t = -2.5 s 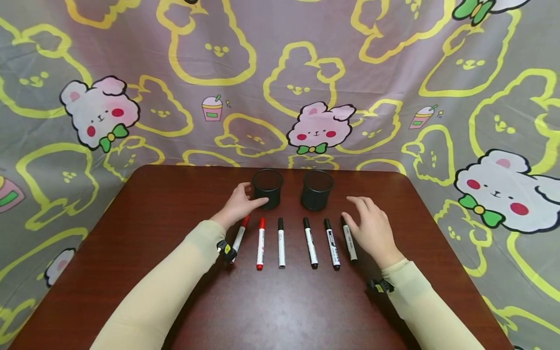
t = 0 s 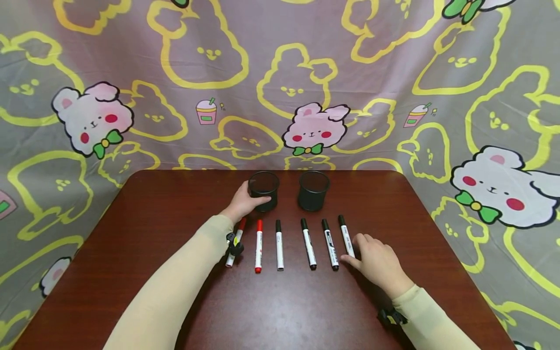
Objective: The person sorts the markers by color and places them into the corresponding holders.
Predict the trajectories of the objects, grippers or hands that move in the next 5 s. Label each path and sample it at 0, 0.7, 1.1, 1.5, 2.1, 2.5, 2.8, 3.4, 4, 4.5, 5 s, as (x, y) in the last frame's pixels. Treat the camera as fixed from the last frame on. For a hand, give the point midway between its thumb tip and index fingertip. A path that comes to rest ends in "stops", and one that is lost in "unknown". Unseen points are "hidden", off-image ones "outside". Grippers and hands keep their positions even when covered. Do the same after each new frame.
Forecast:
white marker with black cap: (347, 239) (347, 240) (346, 239) (349, 235) (352, 228) (353, 222) (353, 220) (352, 213) stops
right hand: (350, 255) (353, 263) (356, 264) (360, 257) (366, 242) (368, 233) (368, 226) (365, 211) (362, 205) stops

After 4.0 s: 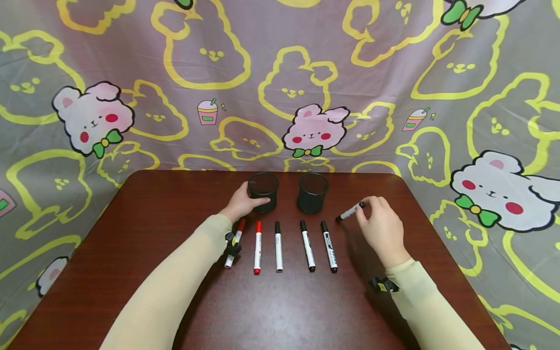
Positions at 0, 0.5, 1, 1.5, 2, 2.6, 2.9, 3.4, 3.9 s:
white marker with black cap: (350, 212) (350, 211) (350, 212) (351, 210) (351, 201) (341, 187) (330, 183) (310, 177) (291, 180)
right hand: (361, 207) (361, 205) (360, 204) (360, 200) (362, 191) (354, 179) (343, 174) (322, 171) (301, 176)

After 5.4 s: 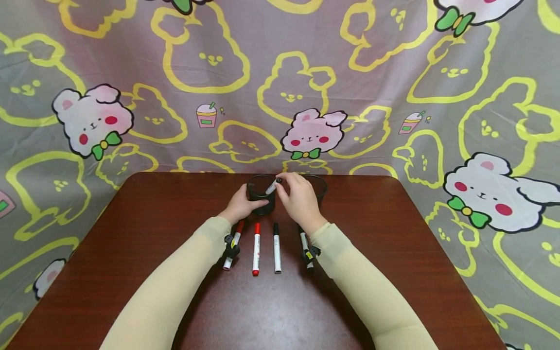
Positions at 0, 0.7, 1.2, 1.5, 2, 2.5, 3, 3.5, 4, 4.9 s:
right hand: (276, 180) (270, 184) (269, 186) (269, 189) (268, 190) (268, 190) (272, 189) (284, 185) (304, 186) (318, 204)

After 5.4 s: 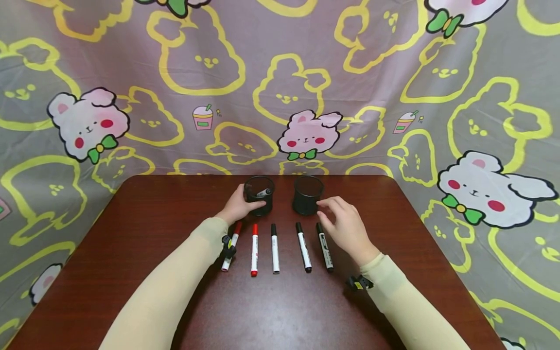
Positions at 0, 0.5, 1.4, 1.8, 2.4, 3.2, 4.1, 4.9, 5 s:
right hand: (318, 209) (319, 212) (317, 224) (319, 236) (322, 255) (326, 265) (327, 269) stops

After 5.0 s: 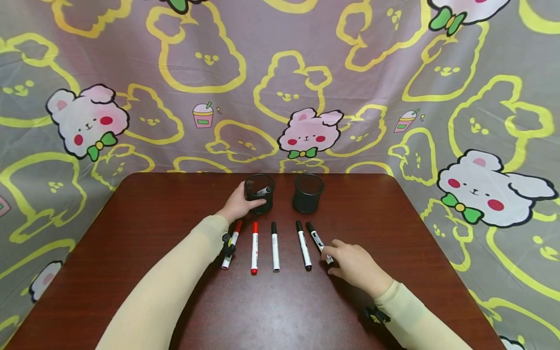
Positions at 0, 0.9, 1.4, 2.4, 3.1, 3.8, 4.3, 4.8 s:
white marker with black cap and bold print: (320, 244) (318, 235) (320, 233) (324, 230) (324, 229) (324, 228) (325, 227) (328, 223)
right hand: (327, 267) (328, 252) (333, 244) (333, 233) (333, 228) (332, 225) (333, 223) (336, 219)

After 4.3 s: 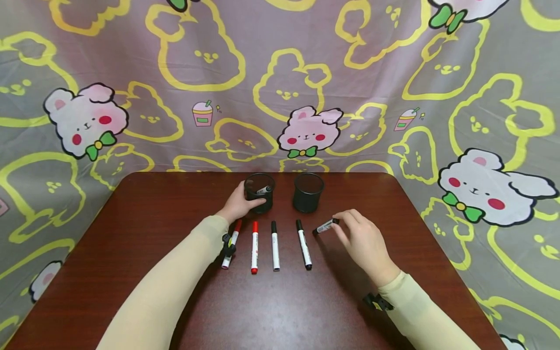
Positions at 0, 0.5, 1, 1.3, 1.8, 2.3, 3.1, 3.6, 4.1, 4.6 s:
white marker with black cap and bold print: (326, 227) (329, 222) (327, 212) (327, 205) (322, 196) (316, 187) (299, 176) (286, 176) (283, 175) (279, 179)
right hand: (333, 222) (336, 218) (339, 206) (340, 198) (336, 187) (330, 179) (313, 170) (297, 170) (293, 168) (286, 171)

